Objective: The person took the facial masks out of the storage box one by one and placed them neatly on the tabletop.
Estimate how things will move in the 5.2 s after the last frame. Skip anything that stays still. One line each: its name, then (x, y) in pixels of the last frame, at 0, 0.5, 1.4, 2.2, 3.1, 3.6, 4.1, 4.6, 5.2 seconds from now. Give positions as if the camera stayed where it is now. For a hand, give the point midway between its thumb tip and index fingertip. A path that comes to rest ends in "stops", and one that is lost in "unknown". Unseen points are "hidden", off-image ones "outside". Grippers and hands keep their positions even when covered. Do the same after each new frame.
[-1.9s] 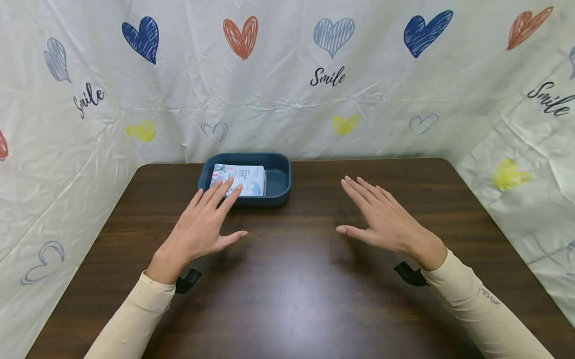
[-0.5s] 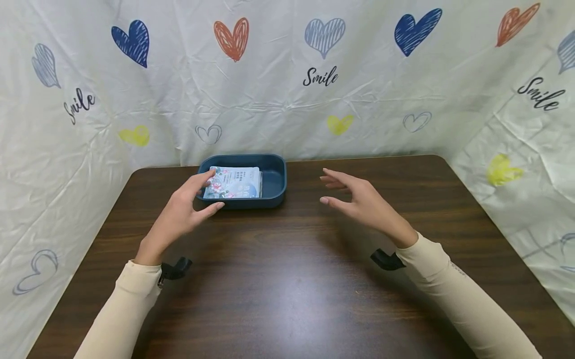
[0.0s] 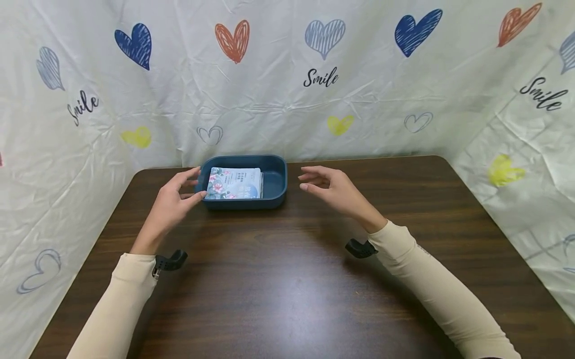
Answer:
blue floral facial mask packet: (234, 183) (234, 183) (234, 183) (234, 183) (233, 185) (233, 183) (233, 182) (246, 174) (271, 167)
right hand: (308, 178) (293, 174) (269, 169) (254, 167) (257, 169) (256, 177) (257, 177) (270, 165) (299, 157)

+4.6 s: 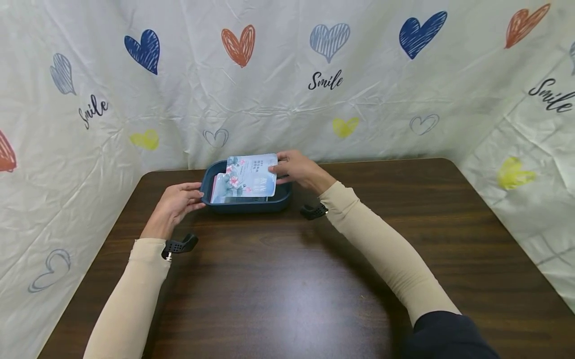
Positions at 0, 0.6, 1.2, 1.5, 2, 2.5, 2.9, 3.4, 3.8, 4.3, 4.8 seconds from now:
blue floral facial mask packet: (251, 176) (276, 169) (302, 169) (317, 170) (327, 178) (324, 187) stops
right hand: (275, 167) (304, 159) (330, 157) (346, 159) (356, 167) (352, 172) (353, 175) (344, 171) (318, 166) (299, 161) (278, 165)

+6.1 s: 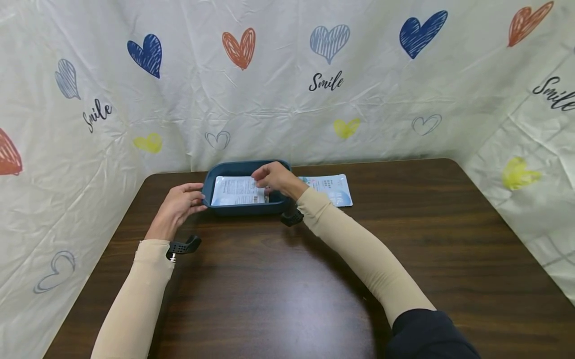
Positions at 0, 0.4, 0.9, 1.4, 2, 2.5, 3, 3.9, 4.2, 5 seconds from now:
pale blue facial mask packet with printed text: (239, 190) (238, 189) (237, 188) (238, 187) (244, 177) (260, 173) (281, 171) (329, 170) (347, 175) (381, 187)
right hand: (262, 182) (264, 178) (261, 181) (259, 183) (268, 172) (287, 167) (310, 164) (362, 166) (379, 169) (414, 177)

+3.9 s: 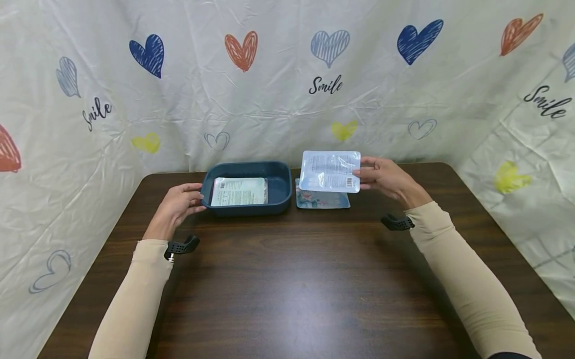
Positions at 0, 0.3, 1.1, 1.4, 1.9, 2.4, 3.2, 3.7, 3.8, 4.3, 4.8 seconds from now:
pale blue facial mask packet with printed text: (330, 172) (347, 176) (380, 189) (376, 191) stops
right hand: (360, 169) (377, 171) (410, 179) (410, 182) (399, 175) (365, 169) (320, 165) (293, 165) (289, 165) (274, 169) (262, 176)

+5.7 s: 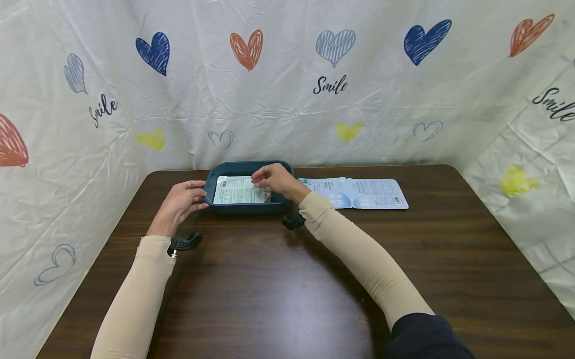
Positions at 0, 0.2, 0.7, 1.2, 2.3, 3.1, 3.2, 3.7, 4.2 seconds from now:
mint green facial mask packet: (241, 189) (240, 190) (238, 188) (237, 186) (249, 179) (277, 181) (282, 181) (307, 187) (322, 198)
right hand: (260, 183) (261, 180) (264, 175) (259, 180) (275, 169) (307, 172) (313, 172) (339, 181) (355, 193)

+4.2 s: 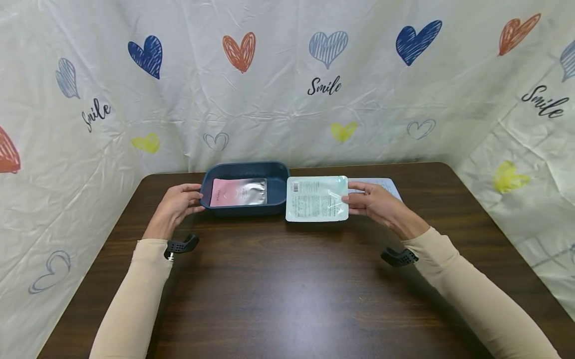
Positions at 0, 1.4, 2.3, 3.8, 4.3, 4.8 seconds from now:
mint green facial mask packet: (317, 198) (321, 228) (313, 231) stops
right hand: (350, 192) (358, 217) (305, 184) (259, 182) (265, 176) (261, 180)

